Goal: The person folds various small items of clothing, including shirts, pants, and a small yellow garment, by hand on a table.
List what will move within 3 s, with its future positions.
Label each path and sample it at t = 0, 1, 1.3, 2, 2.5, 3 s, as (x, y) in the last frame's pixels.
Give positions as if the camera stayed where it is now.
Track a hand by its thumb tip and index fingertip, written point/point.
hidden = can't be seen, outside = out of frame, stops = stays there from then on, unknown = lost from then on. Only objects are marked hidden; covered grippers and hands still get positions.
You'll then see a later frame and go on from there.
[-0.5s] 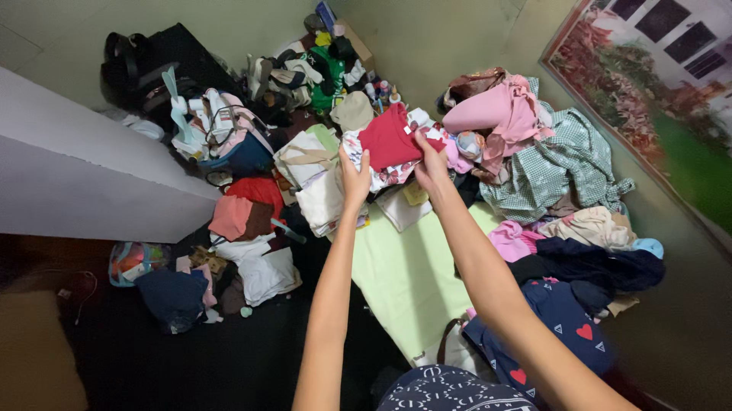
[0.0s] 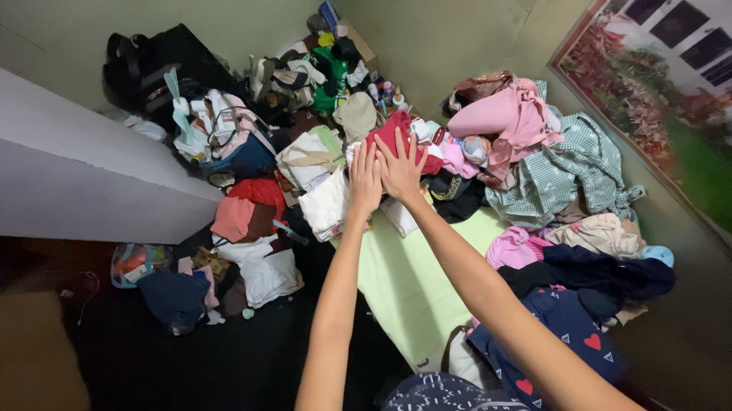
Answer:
small cream garment: (597, 234) (597, 234) (597, 234) (567, 216) (451, 270) (416, 291)
left hand: (377, 164)/(373, 145) (511, 225)/(512, 202) (581, 283)/(581, 272) (558, 244)/(553, 217) (443, 277)/(440, 267) (412, 327)/(399, 315)
right hand: (378, 157)/(377, 137) (519, 222)/(526, 201) (622, 264)/(626, 264) (612, 215)/(610, 208) (472, 286)/(464, 273) (455, 293)/(458, 273)

